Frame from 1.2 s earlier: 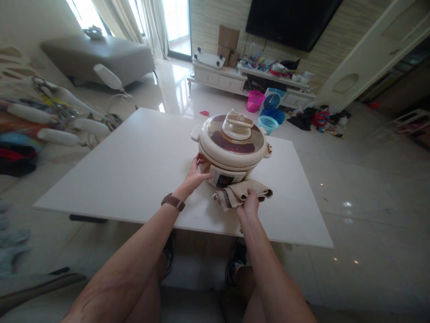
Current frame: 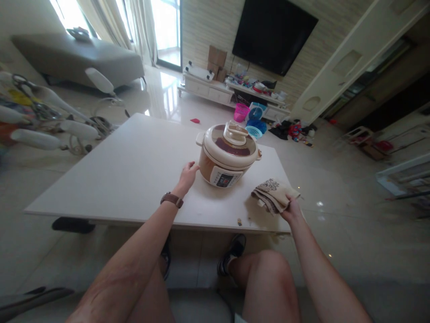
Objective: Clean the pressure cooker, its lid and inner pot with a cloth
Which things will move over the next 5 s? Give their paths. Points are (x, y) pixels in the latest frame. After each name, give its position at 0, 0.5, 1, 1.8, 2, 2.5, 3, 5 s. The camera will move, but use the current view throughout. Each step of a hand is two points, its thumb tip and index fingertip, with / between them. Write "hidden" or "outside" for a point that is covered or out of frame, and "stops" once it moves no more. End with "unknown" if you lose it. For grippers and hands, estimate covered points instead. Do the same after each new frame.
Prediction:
cream and gold pressure cooker body: (224, 172) (224, 172) (224, 172) (220, 191) (221, 191) (218, 190) (219, 192) hidden
round pressure cooker lid: (231, 144) (231, 144) (230, 144) (227, 164) (228, 164) (224, 163) (225, 163) (185, 137)
beige patterned cloth: (274, 196) (268, 206) stops
left hand: (200, 167)/(197, 163) (200, 165)/(199, 163) (200, 166)/(201, 164) (193, 158)/(196, 165) stops
right hand: (284, 195)/(281, 193) (266, 158)/(269, 157) (227, 130)/(230, 129) (224, 146)/(230, 143) (223, 146)/(227, 141) (221, 144)/(227, 141) (220, 144)/(225, 140) (174, 116)/(185, 117)

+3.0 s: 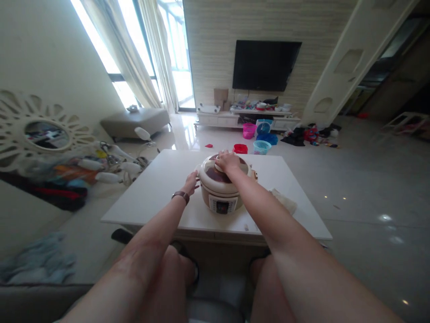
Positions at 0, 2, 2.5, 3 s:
cream and gold pressure cooker body: (223, 198) hidden hidden (193, 178)
round pressure cooker lid: (223, 172) (193, 158) stops
right hand: (215, 158)/(220, 155) (183, 145)/(192, 144) stops

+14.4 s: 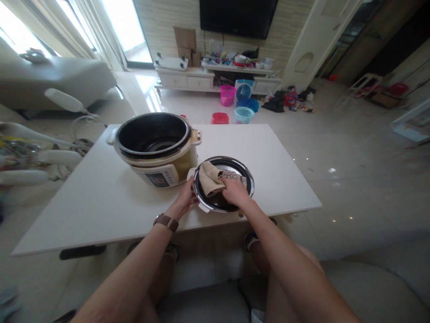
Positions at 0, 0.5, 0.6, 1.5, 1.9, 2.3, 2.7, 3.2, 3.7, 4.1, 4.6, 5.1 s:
round pressure cooker lid: (224, 184) (221, 185) (221, 185) (223, 186) (220, 181) (222, 180) (223, 180) (217, 181) (220, 179) (222, 179) (227, 180) (221, 173)
beige patterned cloth: (216, 179) (213, 185) (213, 185) (214, 186) (231, 166) (221, 175) (228, 179) (238, 163) (213, 173) (215, 174) (222, 176) (218, 165)
left hand: (194, 176)/(199, 183) (188, 176)/(194, 181) (189, 177)/(195, 182) (193, 180)/(198, 183) (190, 178)/(195, 183) (194, 176)/(197, 182) (196, 177)/(197, 180) (200, 189)/(197, 186) (195, 169)/(198, 176) (196, 169)/(201, 177) (201, 173)/(204, 178) (196, 167)/(200, 175)
right hand: (226, 188)/(217, 179) (225, 192)/(215, 185) (225, 192)/(215, 186) (223, 195)/(215, 186) (236, 179)/(235, 164) (228, 188)/(226, 177) (231, 185)/(231, 176) (240, 174)/(239, 166) (222, 180)/(217, 171) (225, 182)/(218, 170) (229, 189)/(226, 171) (217, 171)/(218, 160)

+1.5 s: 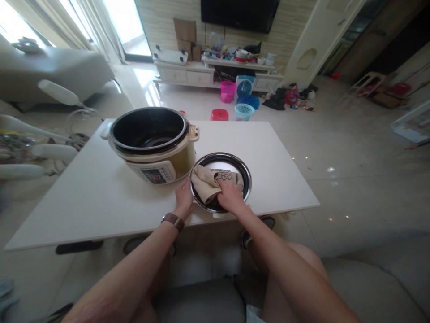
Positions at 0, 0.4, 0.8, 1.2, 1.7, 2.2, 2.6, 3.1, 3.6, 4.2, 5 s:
round pressure cooker lid: (220, 183) (218, 178) (220, 178) (221, 177) (215, 178) (218, 177) (220, 176) (225, 177) (219, 170) stops
beige patterned cloth: (212, 183) (230, 164) (219, 172) (226, 176) (236, 160) (211, 171) (213, 171) (220, 173) (216, 162) (225, 156) (220, 165)
left hand: (190, 177)/(195, 180) (187, 175)/(193, 180) (191, 173)/(194, 179) (194, 174)/(195, 177) (197, 186)/(195, 183) (193, 166)/(196, 173) (193, 166)/(199, 174) (199, 170)/(202, 175) (193, 164)/(197, 172) stops
right hand: (221, 192)/(213, 183) (234, 177)/(233, 162) (226, 186)/(224, 174) (229, 183)/(229, 173) (238, 172)/(237, 163) (219, 178)/(215, 168) (223, 180)/(216, 168) (227, 187)/(224, 169) (215, 168)/(216, 158) (227, 167)/(226, 158) unknown

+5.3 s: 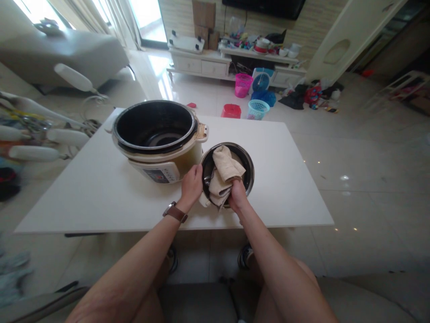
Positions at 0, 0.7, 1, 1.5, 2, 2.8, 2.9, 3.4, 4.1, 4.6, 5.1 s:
beige patterned cloth: (225, 173) (243, 167) (243, 168) (249, 168) (248, 167) (241, 162) (237, 163) (227, 173) (227, 170) (230, 172) (234, 172)
left hand: (200, 165)/(204, 175) (202, 167)/(207, 169) (205, 170)/(212, 174) (205, 170)/(213, 174) (209, 169)/(215, 174) (209, 170)/(215, 172) (209, 169)/(216, 171) (205, 165)/(215, 167) (206, 163)/(214, 164) stops
right hand: (230, 174)/(226, 167) (249, 169)/(246, 164) (248, 170)/(244, 164) (255, 168)/(251, 163) (253, 168)/(249, 162) (241, 174)/(241, 163) (237, 176)/(236, 165) (231, 177)/(227, 170) (230, 182)/(228, 173) (232, 180)/(230, 172) (242, 170)/(240, 164)

